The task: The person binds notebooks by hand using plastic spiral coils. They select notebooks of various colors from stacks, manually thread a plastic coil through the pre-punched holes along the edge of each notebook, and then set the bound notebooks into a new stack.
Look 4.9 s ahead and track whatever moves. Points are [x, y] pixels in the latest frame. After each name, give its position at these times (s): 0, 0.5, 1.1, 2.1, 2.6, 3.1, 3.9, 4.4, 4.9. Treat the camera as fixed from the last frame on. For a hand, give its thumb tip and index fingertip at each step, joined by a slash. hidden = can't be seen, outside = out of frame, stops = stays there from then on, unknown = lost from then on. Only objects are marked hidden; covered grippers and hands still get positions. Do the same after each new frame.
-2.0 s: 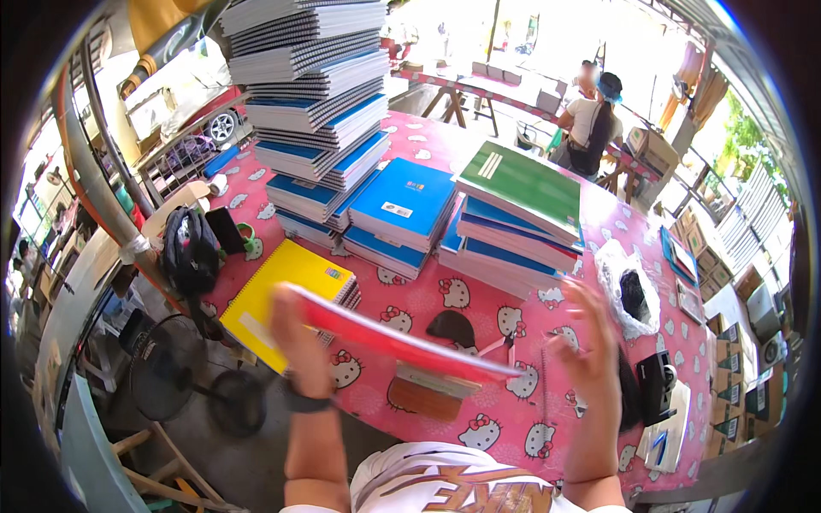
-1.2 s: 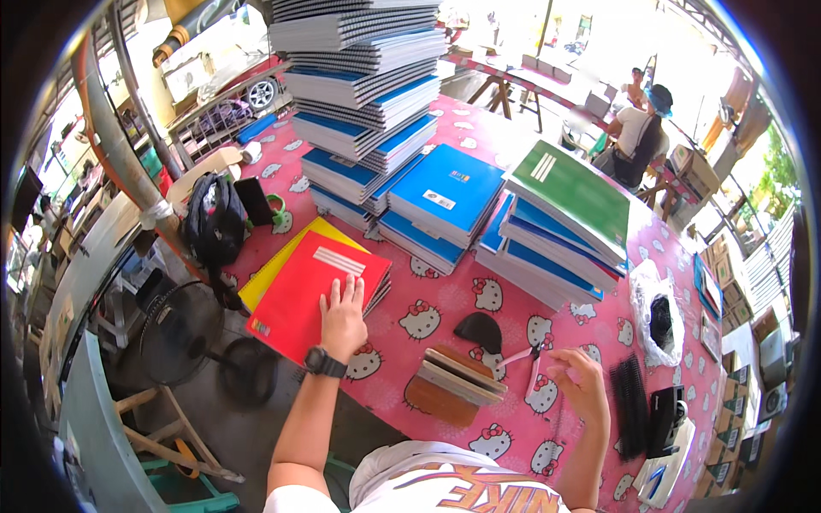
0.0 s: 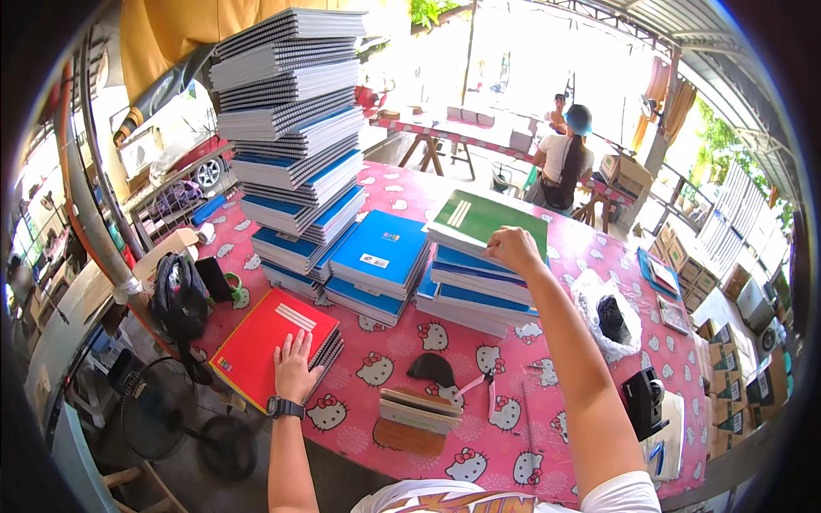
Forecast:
green notebook: [489, 226] [487, 225] [520, 212] [442, 398] [415, 402] [411, 407] [411, 397] [406, 398] [400, 398]
black rubber pad: [431, 369] [431, 369] [431, 369] [431, 369] [431, 369] [431, 369] [431, 369] [431, 369] [478, 371]
black spiral coil: [529, 417] [529, 417] [529, 417] [529, 417] [529, 417] [535, 386] [513, 424] [505, 422] [494, 431]
left hand: [321, 369]/[307, 334] [321, 370]/[306, 334] [347, 374]/[343, 354] [382, 386]/[380, 371] [356, 376]/[355, 358] [464, 454]/[444, 414] [488, 432]/[488, 410] [489, 437]/[485, 430] [485, 443]/[488, 422]
right hand: [484, 254]/[490, 246] [485, 251]/[490, 246] [568, 242]/[559, 231] [492, 424]/[492, 413] [461, 453]/[453, 442] [541, 404]/[541, 398] [500, 438]/[495, 423] [467, 385]/[457, 366] [497, 365]/[494, 354]

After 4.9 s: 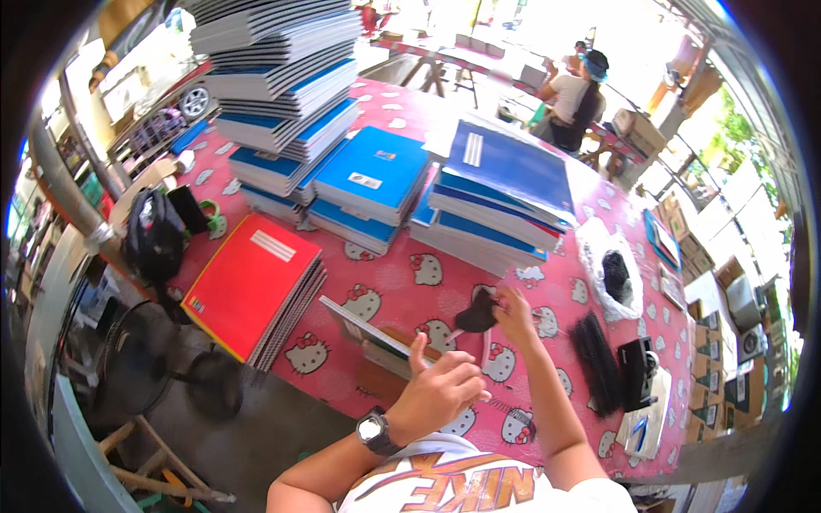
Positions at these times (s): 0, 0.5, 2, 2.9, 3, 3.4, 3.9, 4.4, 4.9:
green notebook: [391, 344] [398, 341] [403, 348] [405, 352] [402, 355] [415, 355] [414, 354] [452, 368] [454, 390]
black rubber pad: [477, 313] [526, 361] [459, 356] [447, 340] [438, 322] [421, 324] [411, 304] [577, 386] [577, 386]
black spiral coil: [503, 407] [543, 404] [461, 384] [456, 387] [440, 381] [439, 379] [419, 354] [478, 376] [421, 311]
left hand: [483, 402]/[488, 379] [478, 399]/[479, 378] [426, 363]/[413, 331] [367, 317]/[360, 286] [361, 317]/[358, 292] [367, 314]/[360, 288] [363, 312]/[358, 286] [414, 335]/[414, 315] [446, 361]/[442, 349]
right hand: [498, 308]/[497, 295] [511, 375]/[531, 350] [468, 382]/[449, 345] [469, 356]/[433, 336] [429, 338]/[437, 308] [448, 336]/[412, 323] [406, 318]/[404, 302] [436, 355]/[431, 314] [445, 363]/[465, 350]

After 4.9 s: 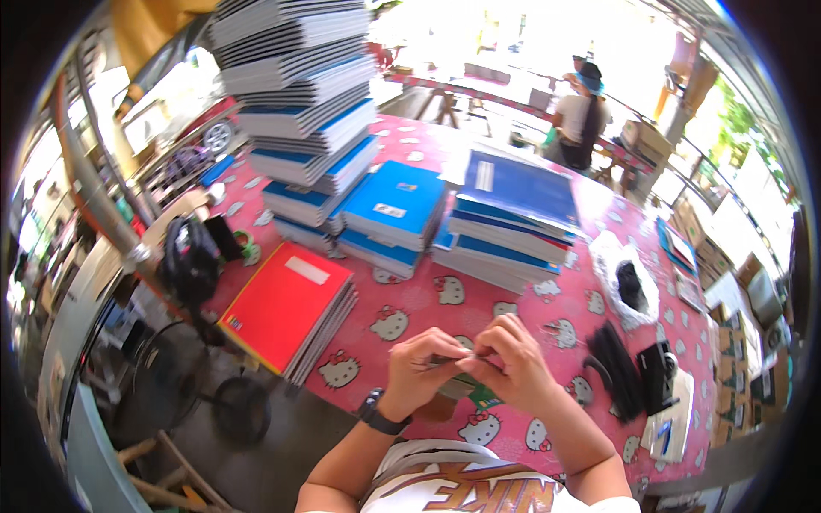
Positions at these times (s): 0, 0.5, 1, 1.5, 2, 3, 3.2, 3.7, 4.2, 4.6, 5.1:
green notebook: [472, 382] [418, 324] [277, 309] [286, 302] stops
dark blue notebook: [520, 187] [520, 187] [520, 187] [523, 183] [518, 181] [455, 358] [470, 341] [459, 376] [439, 372] [415, 360] [408, 358]
black spiral coil: [450, 321] [414, 283] [310, 325] hidden hidden hidden hidden hidden hidden hidden hidden
left hand: [466, 364]/[461, 353] [321, 304]/[323, 299] [216, 330]/[194, 335] [325, 332]/[316, 302] [322, 336]/[312, 307] [367, 346]/[365, 329] [374, 322]/[382, 309] [378, 346]/[389, 339] [349, 341]/[369, 335] [333, 351]/[341, 321] [354, 312]/[358, 314]
right hand: [464, 362]/[481, 349] [530, 342]/[571, 290] [536, 342]/[536, 325] [508, 204]/[515, 192] [505, 202]/[510, 196] [506, 375]/[508, 353] [504, 370]/[509, 357] [492, 389]/[494, 380] [492, 380]/[492, 371] [474, 392]/[486, 359] [594, 358]/[598, 355]

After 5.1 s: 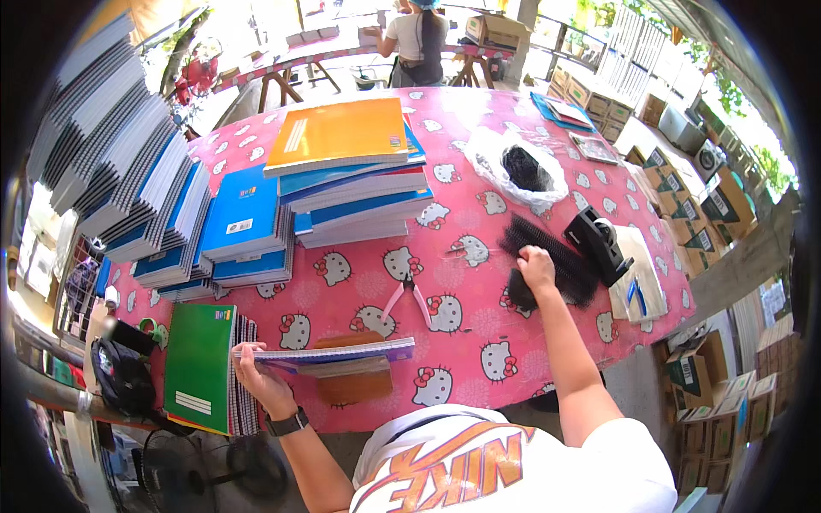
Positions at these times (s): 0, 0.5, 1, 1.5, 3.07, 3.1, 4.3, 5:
dark blue notebook: [331, 354] [339, 359] [333, 350] [332, 359] [349, 358] [349, 358] [341, 354] [352, 349]
black rubber pad: [521, 291] [521, 291] [521, 291] [521, 291] [465, 320] [464, 320] [384, 309] [347, 342]
black spiral coil: hidden [531, 228] [447, 330] [448, 349] [465, 340] [465, 340] [435, 337] [449, 333]
left hand: [245, 350]/[250, 349] [409, 355]/[392, 334] [419, 339]/[403, 326] [415, 357]/[411, 345] [239, 363]/[206, 352] [240, 362]/[206, 351] [368, 355]/[344, 348] [345, 359]/[311, 331]
right hand: [517, 259]/[520, 254] [531, 238]/[530, 224] [437, 339]/[423, 325] [444, 338]/[429, 310] [473, 341]/[458, 306] [471, 340]/[457, 306] [399, 322]/[386, 307] [374, 342]/[345, 337]

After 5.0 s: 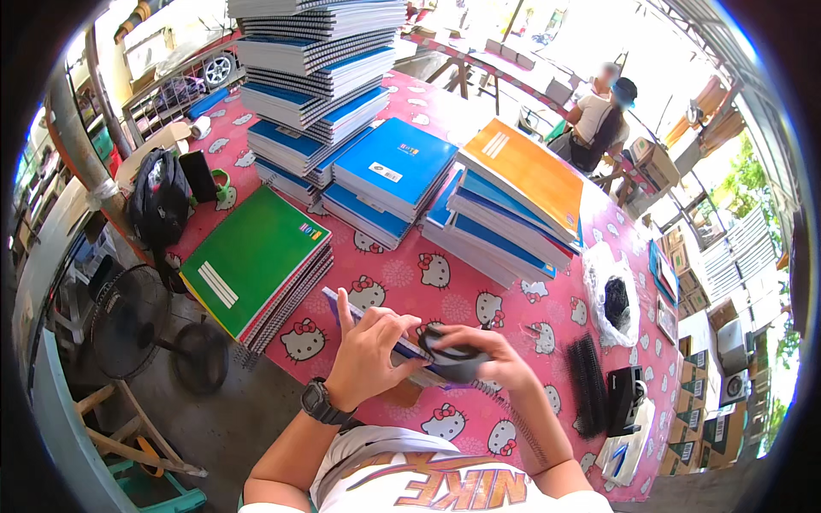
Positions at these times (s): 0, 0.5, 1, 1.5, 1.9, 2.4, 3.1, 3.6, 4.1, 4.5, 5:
dark blue notebook: [398, 344] [405, 346] [404, 343] [414, 347] [417, 349] [454, 369] [448, 370] [228, 250] [244, 256] [243, 258] [245, 262]
black rubber pad: [453, 355] [431, 327] [422, 307] [420, 298] [396, 291] [419, 294] [448, 297] stops
black spiral coil: [488, 390] [469, 377] [438, 361] [431, 348] [424, 337] [455, 356] hidden hidden hidden hidden hidden
left hand: [419, 360]/[417, 319] [410, 349]/[394, 286] [362, 309]/[346, 270] [354, 300]/[351, 274] [350, 297]/[353, 277] [417, 330]/[421, 315] [420, 331]/[414, 329] [321, 223]/[312, 202] [333, 251]/[318, 215] stops
right hand: [485, 374]/[441, 345] [436, 331]/[428, 312] [424, 317]/[421, 296] [434, 308]/[407, 293] [409, 297]/[396, 289] [438, 356]/[441, 319] [465, 374]/[484, 332] [490, 351]/[497, 312] [523, 201]/[530, 194] [503, 191]/[510, 184] [460, 162]/[462, 147]

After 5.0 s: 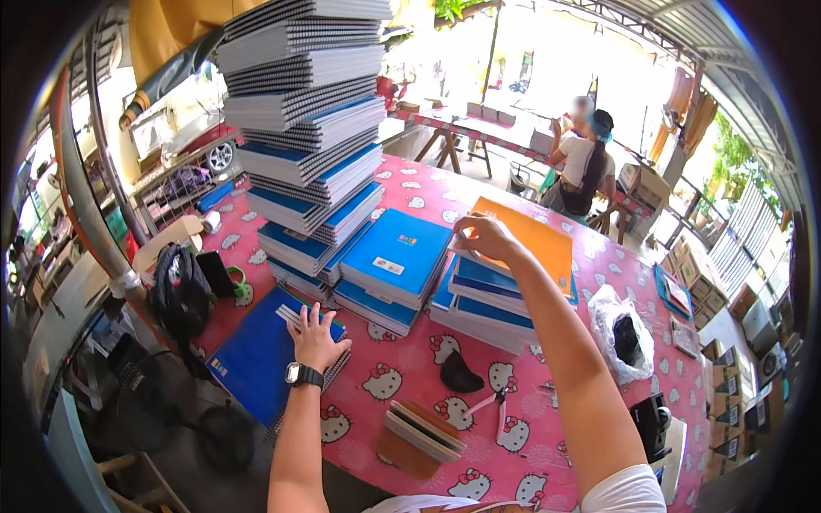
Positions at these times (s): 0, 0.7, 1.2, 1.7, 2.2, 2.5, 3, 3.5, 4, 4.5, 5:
orange notebook: [526, 245] [524, 240] [563, 226] [414, 413] [465, 437] [457, 453] [412, 418] [453, 437] [433, 419] [432, 416] [430, 412]
black spiral coil: hidden hidden hidden hidden hidden hidden hidden [594, 411] [538, 462] [519, 463] [511, 464]
left hand: [348, 344]/[331, 314] [352, 341]/[336, 313] [365, 332]/[340, 296] [366, 422]/[364, 406] [409, 416]/[411, 403] [404, 416]/[405, 399] [348, 371]/[359, 357] [450, 461]/[413, 414] [494, 460]/[494, 435] [495, 459]/[504, 436] [498, 465]/[506, 439]
right hand: [455, 247]/[454, 232] [461, 246]/[458, 236] [583, 221]/[588, 206] [445, 482]/[451, 437] [489, 456]/[491, 446] [486, 477]/[492, 459] [496, 460]/[497, 448] [580, 423]/[588, 417] [532, 461]/[532, 437] [512, 465]/[511, 455] [514, 465]/[519, 438]

